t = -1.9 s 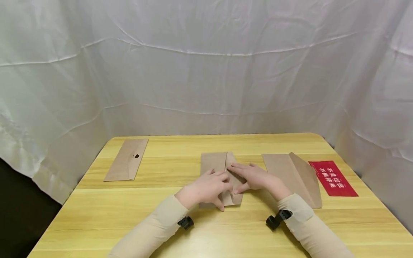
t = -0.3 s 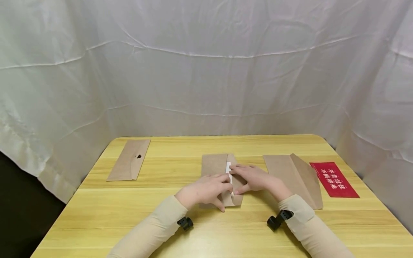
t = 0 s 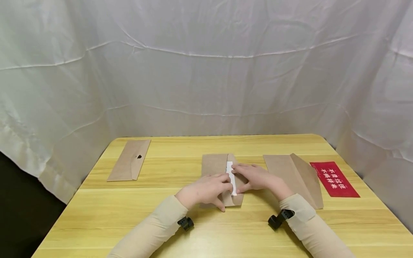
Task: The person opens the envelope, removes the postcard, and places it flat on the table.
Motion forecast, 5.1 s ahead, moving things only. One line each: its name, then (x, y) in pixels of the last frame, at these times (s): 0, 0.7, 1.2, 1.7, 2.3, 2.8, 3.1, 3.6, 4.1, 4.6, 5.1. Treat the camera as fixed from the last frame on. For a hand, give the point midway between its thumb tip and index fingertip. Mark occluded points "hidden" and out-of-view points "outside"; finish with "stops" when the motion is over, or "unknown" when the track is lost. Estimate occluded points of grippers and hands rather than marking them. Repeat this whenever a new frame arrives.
white postcard with gray text: (230, 178) (234, 179) (236, 181) (235, 181) (239, 178) (244, 178) (247, 178) (254, 178) stops
right hand: (235, 181) (237, 174) (235, 170) (236, 168) (242, 166) (246, 166) (249, 166) (254, 167) stops

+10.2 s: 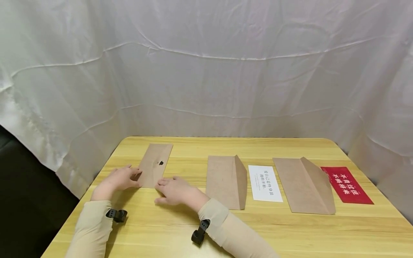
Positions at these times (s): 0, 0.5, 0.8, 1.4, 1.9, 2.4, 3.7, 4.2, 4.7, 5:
brown paper envelope: (154, 166) (154, 171) (154, 173) (153, 180) stops
left hand: (144, 178) (147, 179) (147, 182) (146, 190) (146, 190) (146, 191) (146, 190) (146, 190) (147, 189) (153, 187)
right hand: (155, 194) (156, 203) (156, 206) (157, 213) (151, 189) (150, 180) (156, 173) (170, 175) unknown

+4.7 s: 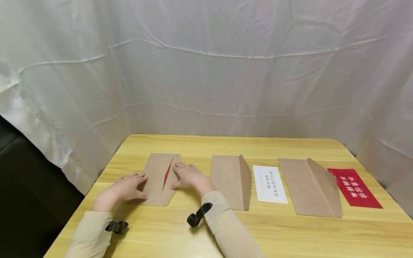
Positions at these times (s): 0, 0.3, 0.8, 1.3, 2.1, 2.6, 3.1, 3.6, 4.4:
left hand: (150, 187) (157, 185) (166, 185) (168, 187) (163, 191) (162, 184) (162, 178) stops

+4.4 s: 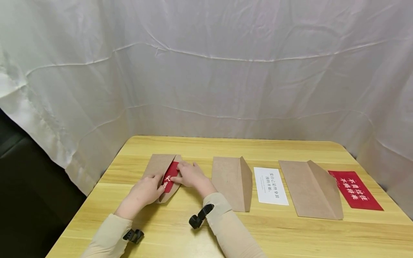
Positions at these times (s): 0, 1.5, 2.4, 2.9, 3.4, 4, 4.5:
brown paper envelope: (161, 178) (160, 178) (159, 178) (153, 177) stops
red postcard with white characters: (168, 177) (172, 178) (175, 178) (179, 178) (184, 179) stops
left hand: (164, 179) (164, 182) (162, 181) (156, 181) stops
right hand: (175, 175) (179, 166) (184, 165) (186, 166) (190, 167) stops

